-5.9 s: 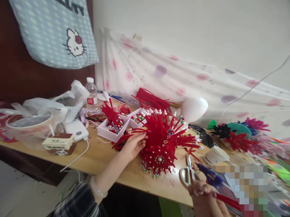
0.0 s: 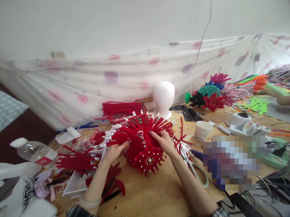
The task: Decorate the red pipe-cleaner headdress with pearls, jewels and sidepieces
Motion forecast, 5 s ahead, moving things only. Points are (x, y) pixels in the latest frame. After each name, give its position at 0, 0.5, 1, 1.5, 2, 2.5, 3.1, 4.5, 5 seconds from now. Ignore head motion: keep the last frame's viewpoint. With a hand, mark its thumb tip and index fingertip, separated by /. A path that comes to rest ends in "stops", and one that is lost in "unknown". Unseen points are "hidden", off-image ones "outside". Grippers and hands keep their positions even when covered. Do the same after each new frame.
red pipe-cleaner headdress: (142, 143) (143, 145) (142, 144) (142, 143) (142, 143) (142, 141) (141, 142) (147, 163) (148, 171)
blue hot glue gun: (209, 163) (209, 163) (209, 163) (209, 163) (209, 163) (209, 163) (209, 163) hidden (196, 190)
left hand: (129, 141)/(129, 145) (130, 142)/(128, 148) (130, 147)/(127, 145) (130, 154)/(127, 151) (125, 151)/(123, 149) (128, 144)/(128, 143) (124, 146)/(127, 147) (154, 193)/(158, 189) (145, 189)/(149, 186)
right hand: (150, 131)/(150, 134) (150, 133)/(149, 135) (153, 134)/(154, 135) (161, 145)/(159, 142) (162, 146)/(163, 151) (156, 146)/(154, 135) (161, 151)/(160, 141) unknown

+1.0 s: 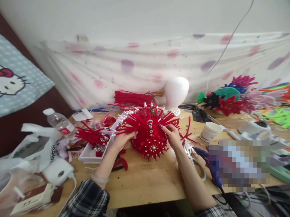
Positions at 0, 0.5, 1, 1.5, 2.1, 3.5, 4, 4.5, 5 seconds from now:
red pipe-cleaner headdress: (149, 133) (149, 132) (148, 131) (148, 130) (148, 131) (152, 148) (152, 154) (161, 153) (158, 147)
blue hot glue gun: (212, 163) (212, 163) (212, 163) (212, 163) (212, 163) hidden (194, 178) (190, 178) (188, 175)
left hand: (138, 133)/(135, 131) (136, 139)/(134, 136) (132, 136)/(130, 134) (135, 130)/(135, 130) (132, 131)/(134, 133) (154, 173)/(159, 171) (147, 168)/(151, 166) (147, 171)/(151, 163) (154, 174)/(154, 167)
right hand: (161, 126)/(161, 127) (167, 136)/(164, 134) (167, 137)/(167, 142) (161, 137)/(160, 127) (165, 142)/(166, 134) unknown

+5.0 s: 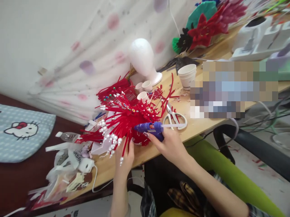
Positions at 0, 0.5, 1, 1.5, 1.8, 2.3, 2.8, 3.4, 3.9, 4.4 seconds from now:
blue hot glue gun: (151, 128) (150, 129) (151, 126) (149, 127) (151, 129) (149, 127) (145, 125) (149, 126) stops
left hand: (131, 140)/(132, 135) (130, 134)/(133, 131) (130, 134)/(132, 132) (130, 135)/(133, 135) (130, 135)/(132, 138) (130, 137)/(131, 134) (132, 134)/(134, 131) (131, 138)/(133, 135) (127, 137)/(130, 142) (127, 137)/(130, 143)
right hand: (148, 132)/(150, 131) (148, 134)/(152, 133) (148, 131)/(150, 127) (146, 132)/(148, 128) (148, 134)/(150, 130) (147, 133)/(147, 127) (143, 131)/(145, 125) (146, 131)/(147, 128) stops

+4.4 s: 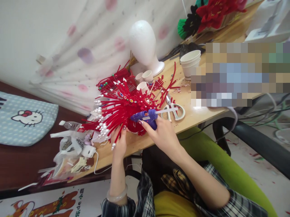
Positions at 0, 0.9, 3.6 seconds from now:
blue hot glue gun: (145, 117) (144, 118) (157, 115)
left hand: (124, 126)/(127, 132) (124, 126)/(127, 130) (130, 123)/(132, 122)
right hand: (143, 121)/(145, 118) (142, 124)/(144, 119) (152, 119)/(148, 120)

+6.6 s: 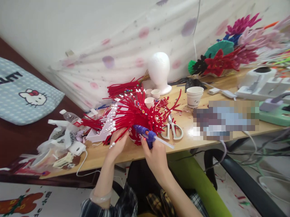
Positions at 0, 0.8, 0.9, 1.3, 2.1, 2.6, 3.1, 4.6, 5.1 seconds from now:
blue hot glue gun: (146, 134) (147, 134) (147, 134) (147, 135) (147, 135) (147, 135) (147, 134) (147, 126) (147, 141)
left hand: (130, 129)/(133, 129) (131, 129)/(133, 133) (130, 129)/(133, 132) (130, 129)/(133, 134) stops
right hand: (144, 138)/(143, 136) (144, 138)/(145, 136) (144, 137)/(145, 136) (144, 139)/(145, 138) (144, 139)/(144, 137) (144, 138)/(144, 136) (144, 139)/(144, 136) (147, 130)/(142, 138) (141, 146)/(146, 146)

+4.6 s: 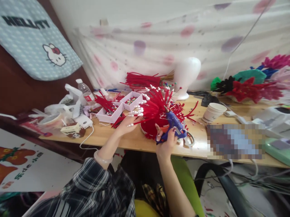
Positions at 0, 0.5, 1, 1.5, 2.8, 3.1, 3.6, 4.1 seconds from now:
blue hot glue gun: (174, 125) (165, 138) (160, 132) (162, 130) (162, 133) (162, 133) (162, 134) (165, 135)
right hand: (173, 128)/(162, 134) (160, 140)/(160, 142) (158, 135)/(157, 134) (159, 133)/(157, 131) (160, 136)/(158, 133) (159, 136)/(158, 133) (159, 136)/(157, 134) (161, 138)/(159, 137)

